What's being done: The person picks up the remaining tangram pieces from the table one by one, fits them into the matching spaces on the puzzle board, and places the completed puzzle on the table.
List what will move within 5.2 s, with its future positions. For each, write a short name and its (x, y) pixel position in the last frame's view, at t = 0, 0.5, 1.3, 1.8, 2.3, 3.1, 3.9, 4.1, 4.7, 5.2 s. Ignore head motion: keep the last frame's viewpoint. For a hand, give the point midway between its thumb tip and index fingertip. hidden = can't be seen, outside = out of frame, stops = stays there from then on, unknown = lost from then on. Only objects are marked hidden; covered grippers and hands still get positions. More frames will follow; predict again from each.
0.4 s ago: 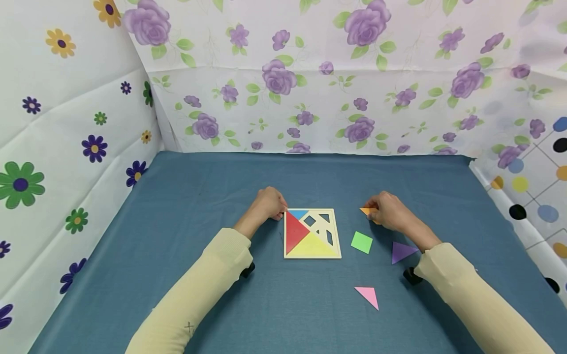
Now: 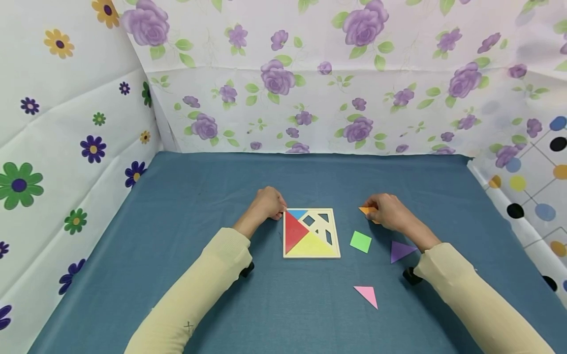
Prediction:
orange parallelogram tangram piece: (369, 212) (371, 215) (377, 210) (376, 211) (370, 216) (363, 218) (352, 220) (349, 220) (342, 220) (336, 224)
right hand: (360, 211) (362, 210) (364, 196) (362, 197) (357, 200) (350, 201) (341, 203) (338, 203) (330, 203) (327, 205)

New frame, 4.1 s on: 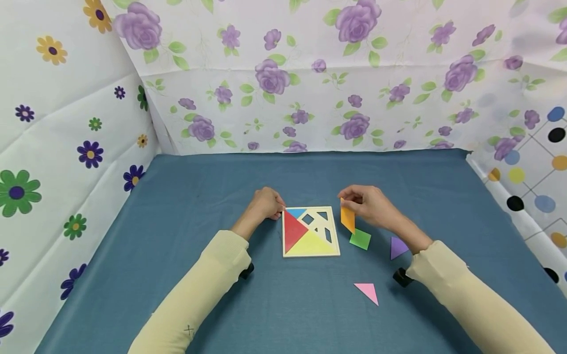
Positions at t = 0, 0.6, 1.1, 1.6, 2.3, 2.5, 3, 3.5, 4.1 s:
orange parallelogram tangram piece: (347, 217) (340, 218) (334, 222) (332, 224) (330, 230) stops
right hand: (336, 201) (328, 201) (325, 203) (323, 206) (321, 212) (321, 213) stops

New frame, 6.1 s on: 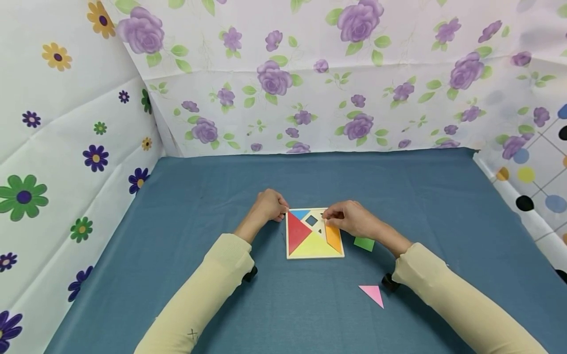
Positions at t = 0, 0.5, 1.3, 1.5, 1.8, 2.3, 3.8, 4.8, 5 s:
right hand: (320, 220) (320, 221) (320, 221) (320, 221) (320, 222) (320, 222) (321, 220) (337, 218) (343, 219)

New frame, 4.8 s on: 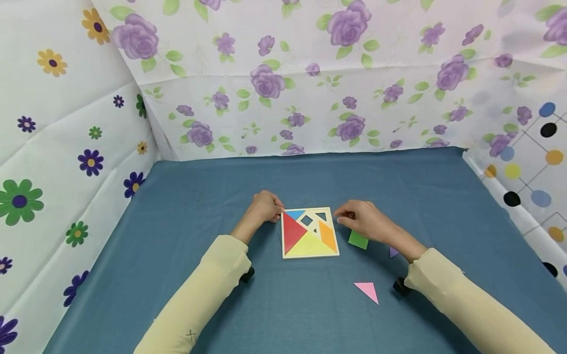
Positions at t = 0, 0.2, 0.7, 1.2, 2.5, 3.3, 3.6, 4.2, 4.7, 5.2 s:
right hand: (331, 218) (337, 218) (349, 222) (356, 225) (351, 236) (352, 235) (353, 238) (351, 237) (353, 236) (353, 232)

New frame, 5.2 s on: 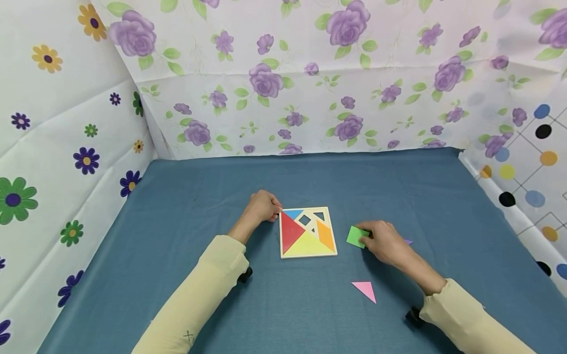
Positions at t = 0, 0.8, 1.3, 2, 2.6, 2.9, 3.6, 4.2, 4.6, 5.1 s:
green square tangram piece: (357, 237) (359, 235) (358, 231) (357, 221) (356, 211) (353, 206) (343, 200) (338, 200) (334, 203) (330, 204)
right hand: (351, 232) (355, 231) (356, 227) (356, 217) (357, 208) (355, 204) (346, 197) (341, 197) (338, 200) (334, 201)

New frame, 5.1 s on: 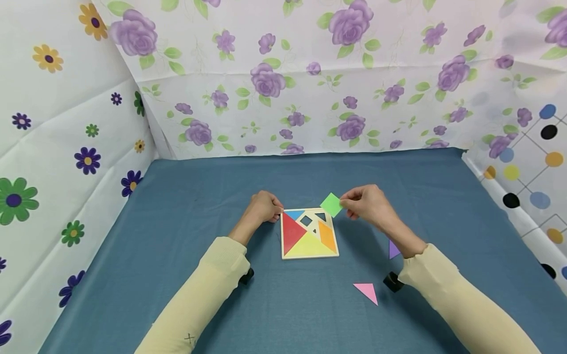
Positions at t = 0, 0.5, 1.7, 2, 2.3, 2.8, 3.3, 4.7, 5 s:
green square tangram piece: (332, 205) (328, 207) (316, 211) (315, 212) (314, 213) (311, 216) (309, 218) stops
right hand: (335, 202) (331, 203) (320, 206) (318, 207) (317, 209) (313, 211) (311, 213) stops

